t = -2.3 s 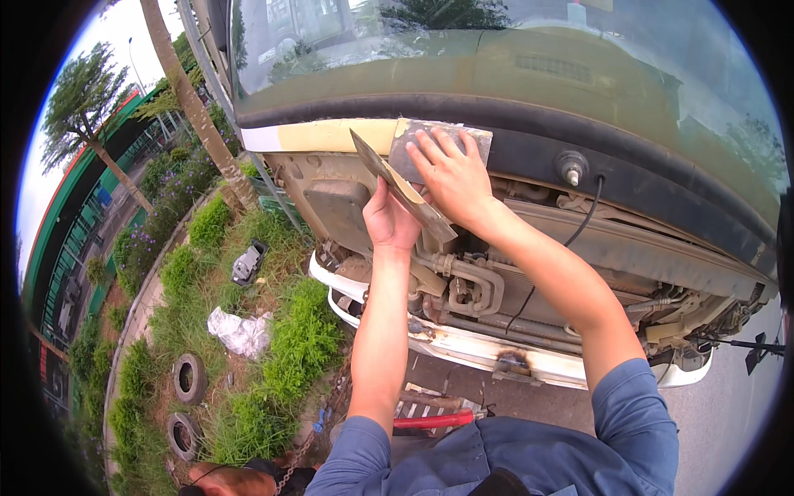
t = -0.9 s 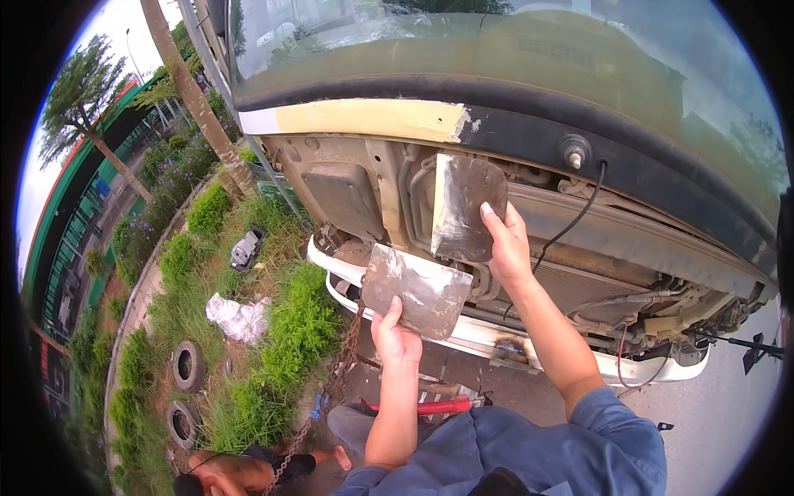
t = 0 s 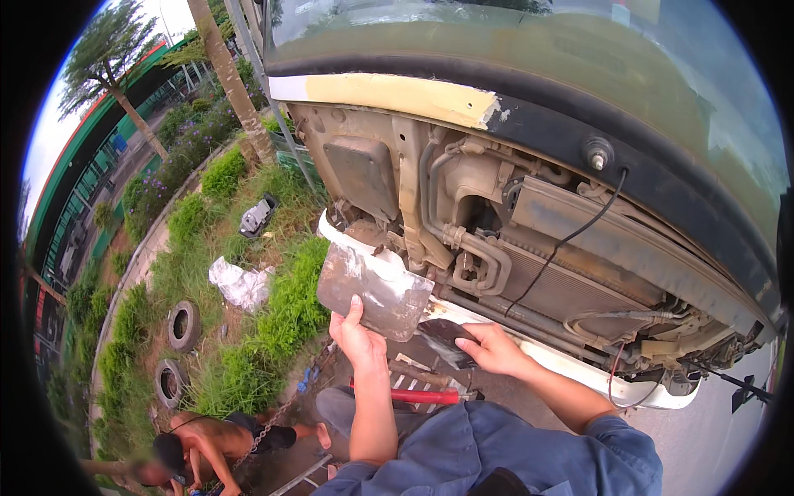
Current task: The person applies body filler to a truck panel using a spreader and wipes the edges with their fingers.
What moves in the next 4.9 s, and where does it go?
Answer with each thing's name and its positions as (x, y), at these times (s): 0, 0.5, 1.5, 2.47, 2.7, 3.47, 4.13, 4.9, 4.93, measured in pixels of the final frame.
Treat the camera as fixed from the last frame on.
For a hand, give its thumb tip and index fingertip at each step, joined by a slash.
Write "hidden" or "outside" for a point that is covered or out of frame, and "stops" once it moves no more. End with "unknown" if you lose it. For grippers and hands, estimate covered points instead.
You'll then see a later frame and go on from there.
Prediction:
rectangular metal filler spreader: (373, 289) (363, 302) (344, 352) (368, 358) (371, 354) (385, 347) (383, 367) (399, 334) (400, 334)
rectangular metal filler spreader: (449, 342) (461, 336) (470, 330) (447, 351) (462, 343) (473, 339) (464, 356) (492, 344) (492, 343)
left hand: (360, 297)/(349, 287) (346, 310)/(334, 299) (324, 360)/(318, 350) (357, 368)/(351, 357) (362, 365)/(354, 353) (373, 360)/(365, 344) (369, 372)/(365, 360) (385, 348)/(383, 328) (388, 348)/(386, 328)
right hand: (461, 340)/(455, 333) (470, 322)/(466, 305) (470, 329)/(469, 319) (450, 350)/(448, 336) (466, 340)/(464, 331) (476, 337)/(475, 327) (471, 351)/(469, 343) (507, 342)/(504, 328) (506, 341)/(503, 327)

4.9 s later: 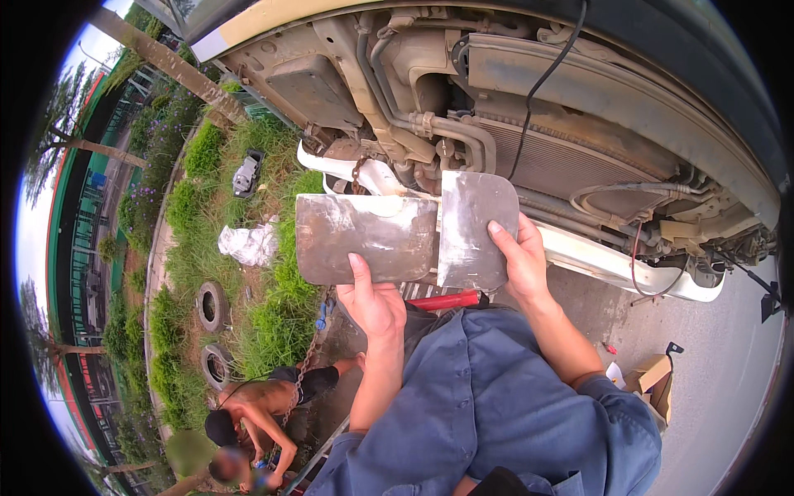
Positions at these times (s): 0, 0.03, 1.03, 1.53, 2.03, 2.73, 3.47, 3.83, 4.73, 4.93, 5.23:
rectangular metal filler spreader: (366, 238) (367, 237) (418, 238) (400, 242) (426, 240) (410, 243) (393, 241) (382, 228) (380, 205) (370, 207) (412, 194)
rectangular metal filler spreader: (478, 229) (477, 228) (463, 234) (529, 208) (512, 205) (492, 196) (456, 219) (445, 242) (450, 284) (500, 250) (547, 246)
left hand: (353, 256)/(349, 235) (355, 256)/(351, 234) (426, 265)/(424, 242) (373, 244)/(366, 227) (408, 247)/(390, 228) (390, 246)/(376, 230) (373, 241)/(360, 229) (362, 230)/(346, 219) (356, 204)/(346, 191) (345, 207)/(336, 189) (383, 192)/(370, 169)
right hand: (494, 224)/(488, 208) (493, 224)/(487, 208) (478, 226)/(472, 212) (547, 210)/(546, 198) (523, 219)/(527, 199) (507, 207)/(505, 190) (470, 235)/(460, 224) (462, 257)/(455, 241) (465, 281)/(465, 275) (522, 232)/(517, 206) (542, 238)/(534, 271)

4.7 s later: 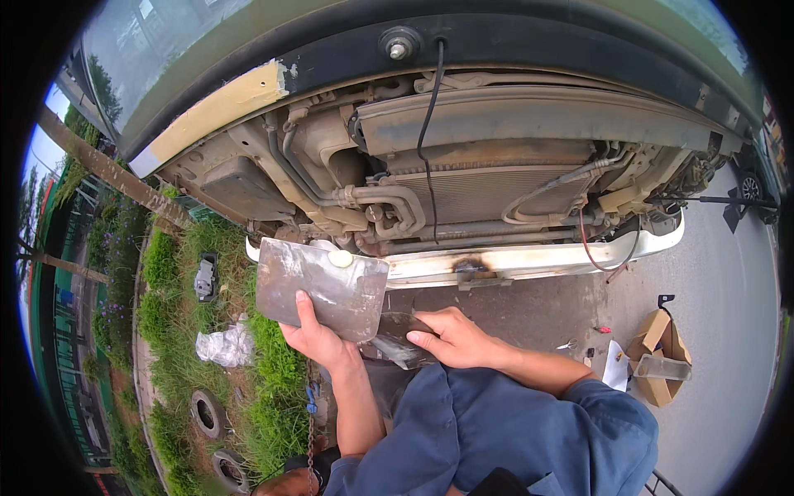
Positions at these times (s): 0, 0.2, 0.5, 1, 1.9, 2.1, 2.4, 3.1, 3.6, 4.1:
rectangular metal filler spreader: (321, 289) (314, 293) (344, 272) (425, 264) (369, 268) (369, 280) (328, 326) (338, 368) (339, 395) (317, 329)
rectangular metal filler spreader: (403, 339) (437, 294) (477, 277) (474, 307) (466, 259) (465, 259) (451, 268) (382, 282) (376, 229) (391, 268)
left hand: (300, 294)/(289, 284) (292, 299)/(281, 284) (318, 278)/(303, 260) (401, 270)/(382, 248) (380, 284)/(350, 269) (370, 296)/(343, 285) (317, 335)/(311, 323) (330, 379)/(329, 366) (333, 402)/(331, 389) (314, 349)/(307, 339)
right hand: (415, 332)/(415, 326) (451, 272)/(442, 251) (470, 271)/(473, 302) (443, 295)/(433, 320) (482, 253)/(477, 241) (483, 252)/(481, 239) (463, 272)/(459, 257) (386, 279)/(379, 267) (386, 228)/(381, 216) (398, 260)/(393, 251)

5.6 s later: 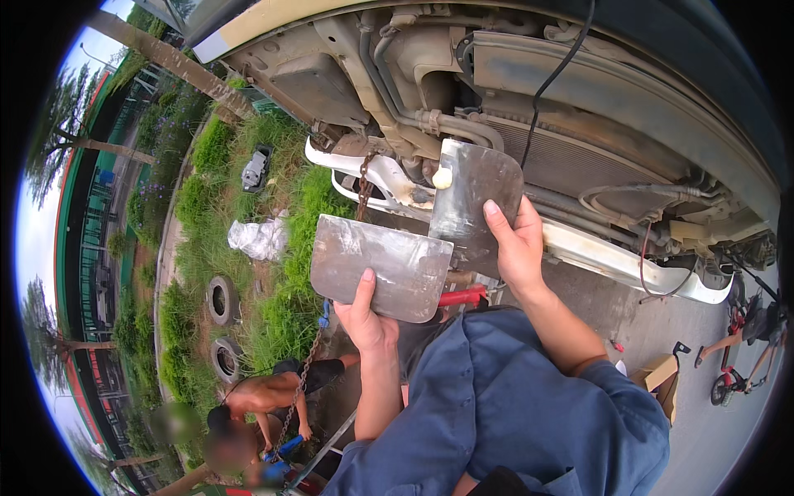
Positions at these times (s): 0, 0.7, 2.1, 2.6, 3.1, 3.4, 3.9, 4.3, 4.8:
rectangular metal filler spreader: (381, 268) (400, 237) (402, 213) (381, 224) (395, 229) (386, 234) (388, 236) (395, 229) (383, 231)
rectangular metal filler spreader: (476, 203) (477, 228) (528, 164) (517, 160) (513, 162) (538, 154) (527, 145) (512, 158) (482, 204)
left hand: (367, 272)/(350, 253) (391, 234)/(373, 218) (393, 209)/(373, 190) (368, 221)/(351, 204) (384, 226)/(363, 211) (373, 232)/(358, 216) (375, 234)/(358, 217) (384, 229)/(364, 213) (376, 232)/(355, 220)
right hand: (493, 204)/(488, 188) (490, 244)/(489, 223) (524, 201)/(526, 177) (519, 194)/(524, 170) (507, 204)/(514, 173) (528, 196)/(544, 164) (534, 177)/(542, 150) (516, 197)/(516, 178) (488, 236)/(482, 218)

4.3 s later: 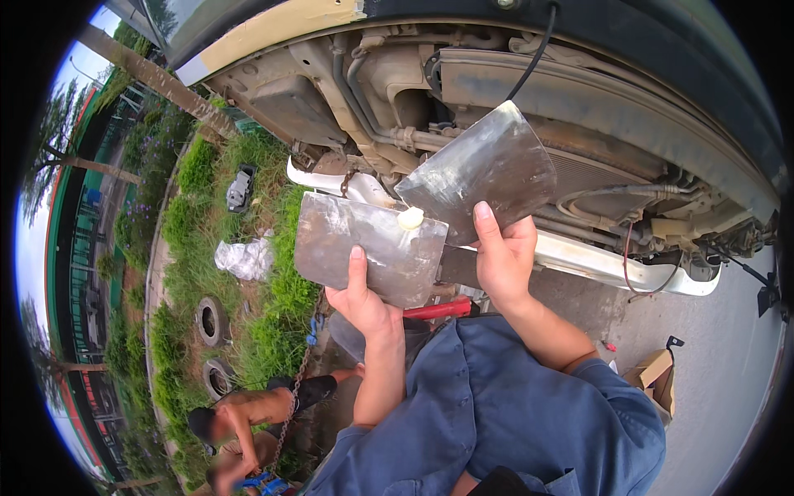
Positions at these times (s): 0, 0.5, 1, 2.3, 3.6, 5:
rectangular metal filler spreader: (370, 248) (359, 251) (320, 252) (350, 303) (332, 244) (359, 223)
rectangular metal filler spreader: (479, 174) (451, 220) (453, 211) (469, 224) (455, 223) (471, 218)
left hand: (359, 249)/(340, 234) (352, 252)/(332, 241) (306, 252)/(294, 238) (330, 305)/(321, 296) (317, 245)/(307, 236) (356, 226)/(340, 216)
right hand: (484, 212)/(483, 193) (459, 251)/(452, 234) (461, 226)/(466, 188) (477, 236)/(480, 212) (453, 247)/(461, 224) (484, 221)/(497, 202)

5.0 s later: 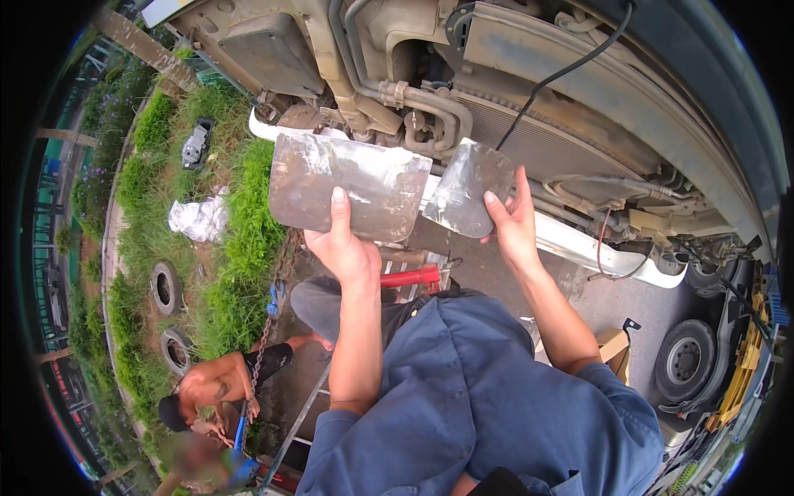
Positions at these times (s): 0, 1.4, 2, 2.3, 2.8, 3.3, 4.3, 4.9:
rectangular metal filler spreader: (349, 187) (328, 234) (323, 286) (357, 289) (403, 288) (394, 273) (332, 242) (354, 221)
rectangular metal filler spreader: (470, 188) (457, 177) (468, 200) (467, 201) (468, 204) (469, 206) (443, 212) (414, 229)
left hand: (346, 191)/(325, 176) (307, 245)/(303, 230) (312, 295)/(297, 285) (334, 294)/(341, 283) (386, 288)/(398, 279) (376, 279)/(388, 269) (308, 242)/(324, 224) (321, 217)/(347, 200)
right hand: (486, 194)/(497, 175) (491, 181)/(484, 167) (496, 207)/(489, 191) (492, 207)/(486, 189) unknown

